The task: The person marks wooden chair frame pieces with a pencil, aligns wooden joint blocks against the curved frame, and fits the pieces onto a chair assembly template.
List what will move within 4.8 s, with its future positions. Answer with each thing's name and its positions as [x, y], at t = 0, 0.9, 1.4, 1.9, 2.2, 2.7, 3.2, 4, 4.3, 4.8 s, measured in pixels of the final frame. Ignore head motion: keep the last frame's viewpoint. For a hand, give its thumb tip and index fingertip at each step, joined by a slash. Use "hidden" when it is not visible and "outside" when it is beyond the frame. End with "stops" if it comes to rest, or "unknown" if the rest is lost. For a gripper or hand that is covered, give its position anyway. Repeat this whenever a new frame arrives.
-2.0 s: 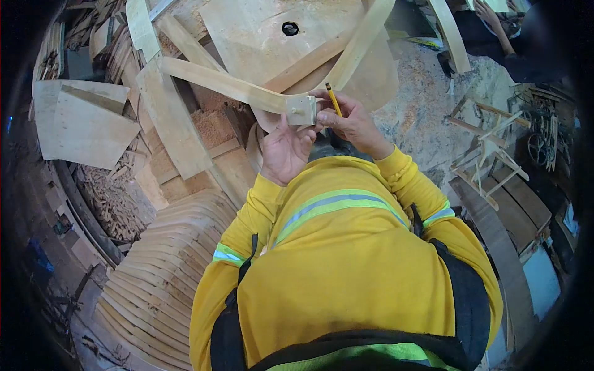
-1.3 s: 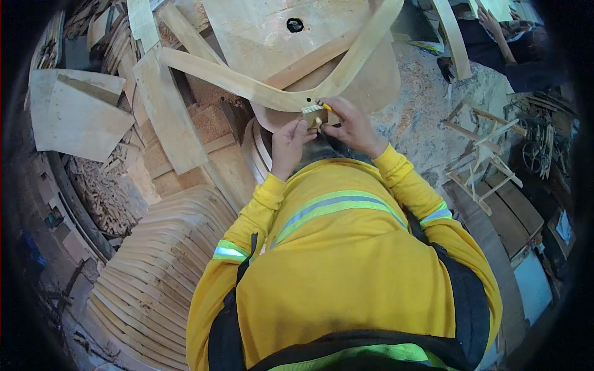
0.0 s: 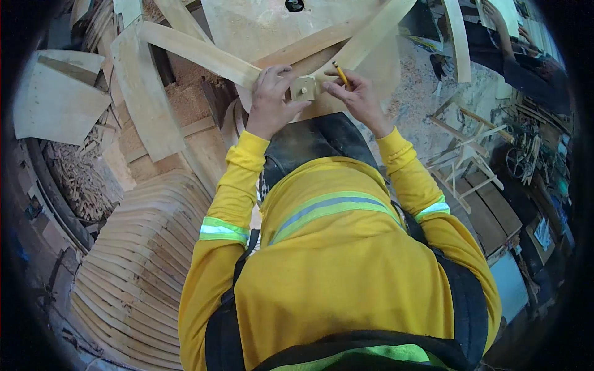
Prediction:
yellow pencil: [342, 75] [329, 76] [328, 75] [372, 92] [349, 101] [339, 109] [341, 116] [335, 104] [333, 100] [330, 102]
left hand: [306, 103]/[297, 73] [298, 99]/[288, 76] [302, 94]/[304, 76] [302, 93]/[300, 78] [303, 93]/[301, 78] [299, 94]/[301, 76] [301, 93]/[301, 80] [302, 92]/[304, 79] [303, 94]/[304, 78] [303, 85]/[307, 76]
right hand: [326, 89]/[326, 74] [313, 89]/[314, 84] [313, 89]/[314, 85] [366, 77]/[351, 84] [336, 93]/[333, 85] [329, 100]/[327, 94] [329, 108]/[329, 101] [319, 99]/[322, 108] [313, 96]/[319, 98] [312, 91]/[316, 101]

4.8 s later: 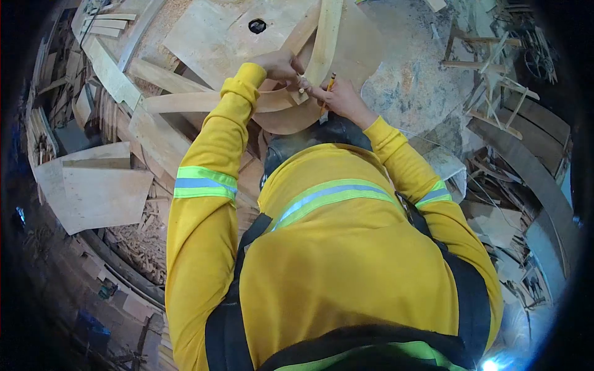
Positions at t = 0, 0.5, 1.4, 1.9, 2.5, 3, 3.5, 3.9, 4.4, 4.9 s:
yellow pencil: [329, 90] [339, 119] [295, 117] [296, 115] [345, 108] [311, 81] [343, 40] [339, 24] [352, 2] outside
small wooden block with dowel: [299, 91] [303, 91] [303, 88] [303, 89] [303, 89] [295, 95] [313, 49] [315, 34] [265, 17] [273, 19]
U-shaped wooden chair frame: [328, 32] [328, 32] [328, 32] [328, 32] [328, 32] [328, 32] [328, 32] [328, 32] [328, 32] [331, 3]
left hand: [299, 87]/[300, 78] [307, 89]/[302, 83] [306, 88]/[302, 83] [305, 89]/[302, 84] [306, 87]/[301, 80] outside outside outside/[484, 356] [233, 150]/[219, 141] [208, 83]/[193, 109]
right hand: [307, 88]/[318, 95] [325, 122]/[324, 113] [292, 125]/[293, 122] [295, 127]/[295, 123] [337, 112]/[336, 105] [311, 105]/[292, 82] [325, 59]/[313, 35] [326, 44]/[314, 24] [276, 24]/[267, 15] outside

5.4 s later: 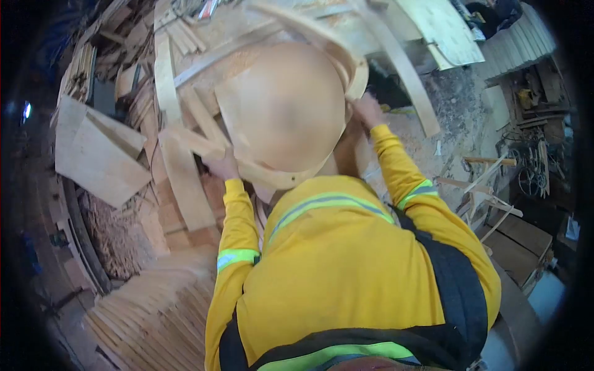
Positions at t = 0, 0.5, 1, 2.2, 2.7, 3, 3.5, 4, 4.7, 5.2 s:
yellow pencil: [353, 112] [337, 114] [318, 117] [287, 137] [287, 137] [287, 129] [274, 137] stops
U-shaped wooden chair frame: [339, 134] [323, 117] [321, 122] [321, 127] [321, 126] [323, 123] stops
left hand: [230, 146]/[206, 151] [201, 157]/[166, 168] [202, 151]/[169, 157] [200, 147]/[174, 155] [200, 147]/[174, 156] [201, 148]/[177, 154] [199, 143]/[173, 148] stops
right hand: [344, 99]/[358, 97] [340, 99]/[345, 98] [315, 113]/[316, 119] [279, 152]/[284, 145] [278, 152]/[285, 145] [277, 145]/[282, 141] [265, 154]/[271, 151] stops

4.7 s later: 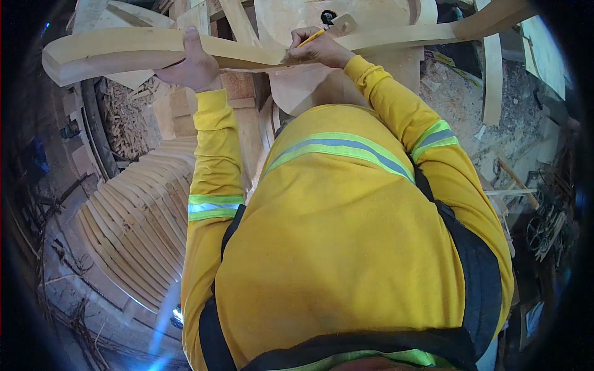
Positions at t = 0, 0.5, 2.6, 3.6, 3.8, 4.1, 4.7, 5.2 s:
U-shaped wooden chair frame: [376, 39] [376, 37] [50, 128] hidden hidden hidden hidden hidden

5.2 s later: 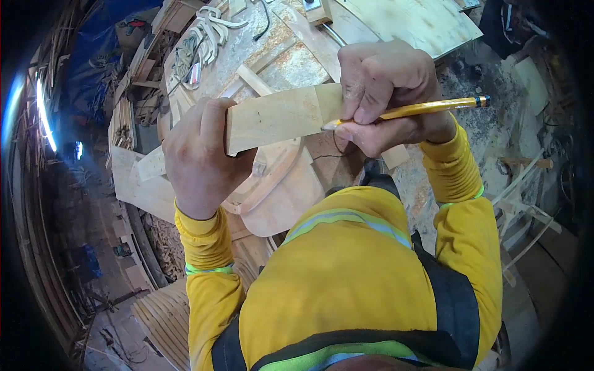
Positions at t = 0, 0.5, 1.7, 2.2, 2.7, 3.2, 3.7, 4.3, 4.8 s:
yellow pencil: [408, 110] [408, 112] [432, 112] [428, 110] [429, 110] [430, 96] [270, 48] [111, 145] [115, 176]
U-shaped wooden chair frame: [281, 115] [281, 115] [311, 110] [307, 112] [307, 111] [311, 104] [185, 119] [156, 143] [156, 153]
left hand: [248, 129]/[234, 110] [247, 130]/[231, 111] [251, 123]/[236, 106] [250, 121]/[236, 104] [252, 120]/[237, 105] [252, 118]/[237, 101] [191, 163]/[118, 131] [169, 163]/[162, 149] [168, 165]/[162, 155]
right hand: [343, 130]/[375, 118] [341, 130]/[377, 118] [384, 122]/[413, 117] [381, 117]/[405, 117] [382, 117]/[406, 119] [392, 99]/[416, 97] [226, 57]/[236, 47] [142, 119]/[136, 116] [134, 176]/[127, 174]

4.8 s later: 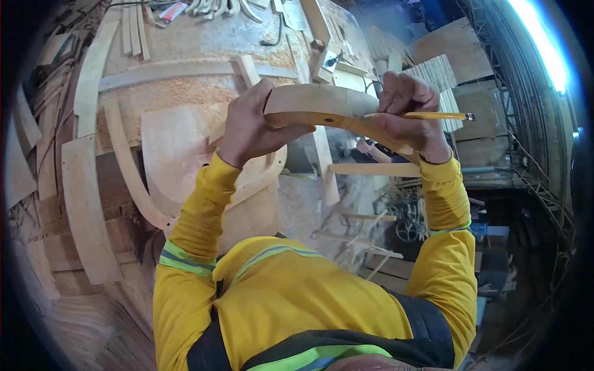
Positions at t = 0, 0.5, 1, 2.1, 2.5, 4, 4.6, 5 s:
yellow pencil: [420, 116] [412, 120] [412, 127] [375, 93] [370, 95] [412, 178] [325, 96] [284, 87]
U-shaped wooden chair frame: [334, 106] [330, 110] [327, 112] [310, 103] [303, 104] [372, 92] [246, 69] [200, 98]
left hand: [309, 128]/[287, 99] [306, 130]/[284, 101] [304, 132]/[284, 104] [310, 128]/[279, 100] [311, 129]/[277, 100] [278, 107]/[249, 85] [152, 185]/[117, 184] [150, 194]/[127, 199]
right hand: [372, 122]/[391, 117] [366, 126]/[387, 122] [367, 131]/[388, 129] [324, 112]/[339, 102] [321, 114]/[343, 107] [420, 165]/[413, 153] [322, 92]/[316, 99] [278, 85]/[279, 88]

